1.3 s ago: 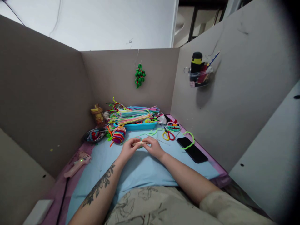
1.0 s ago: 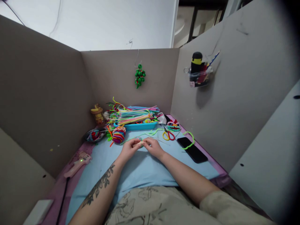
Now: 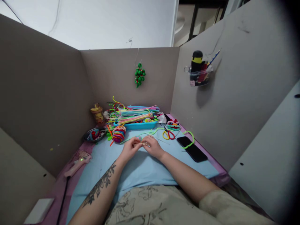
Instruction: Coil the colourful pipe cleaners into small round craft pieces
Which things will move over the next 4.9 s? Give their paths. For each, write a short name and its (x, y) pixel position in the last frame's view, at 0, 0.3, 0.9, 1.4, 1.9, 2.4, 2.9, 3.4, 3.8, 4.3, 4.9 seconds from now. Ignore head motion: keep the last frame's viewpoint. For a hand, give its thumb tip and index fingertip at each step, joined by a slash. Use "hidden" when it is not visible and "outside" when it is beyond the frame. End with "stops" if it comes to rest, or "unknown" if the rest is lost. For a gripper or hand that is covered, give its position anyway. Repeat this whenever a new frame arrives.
cream twisted pipe cleaner stick: (144, 144) (142, 143) (142, 137) (140, 138) (142, 138) (141, 143) stops

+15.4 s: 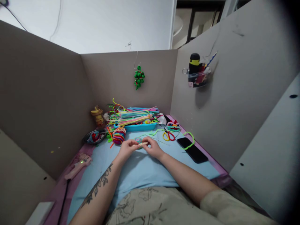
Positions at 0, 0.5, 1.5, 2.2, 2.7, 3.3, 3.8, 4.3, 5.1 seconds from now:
cream twisted pipe cleaner stick: (142, 144) (138, 145) (140, 138) (142, 142) (140, 143) (140, 143) (140, 144) (140, 142) (140, 144)
left hand: (141, 146)/(138, 144) (142, 148)/(139, 142) (133, 139)/(132, 140) (138, 141)/(138, 141) (137, 143)/(137, 143) (137, 144)/(139, 141) (139, 146)/(139, 142) (135, 143)/(136, 142) (139, 145)/(141, 146)
right hand: (143, 145)/(142, 143) (143, 144)/(143, 143) (147, 135)/(147, 136) (144, 144)/(141, 143) (143, 143)/(140, 142) (143, 144)/(141, 142) (143, 143)/(141, 142) (144, 142)/(142, 140) (144, 144)/(141, 144)

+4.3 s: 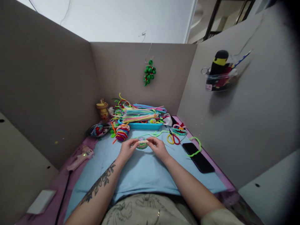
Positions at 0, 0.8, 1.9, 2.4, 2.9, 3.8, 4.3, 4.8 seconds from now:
left hand: (139, 143)/(140, 141) (142, 146)/(144, 146) (143, 147)/(143, 146) (142, 146)/(143, 147) (140, 144)/(141, 142) (141, 144)/(141, 142) (141, 144)/(141, 144) (143, 145)/(144, 146)
right hand: (148, 143)/(146, 140) (147, 145)/(145, 144) (144, 146)/(143, 146) (143, 147)/(141, 145) (147, 143)/(146, 143) (144, 145)/(143, 143) (145, 144)/(145, 146) (144, 146)/(143, 146)

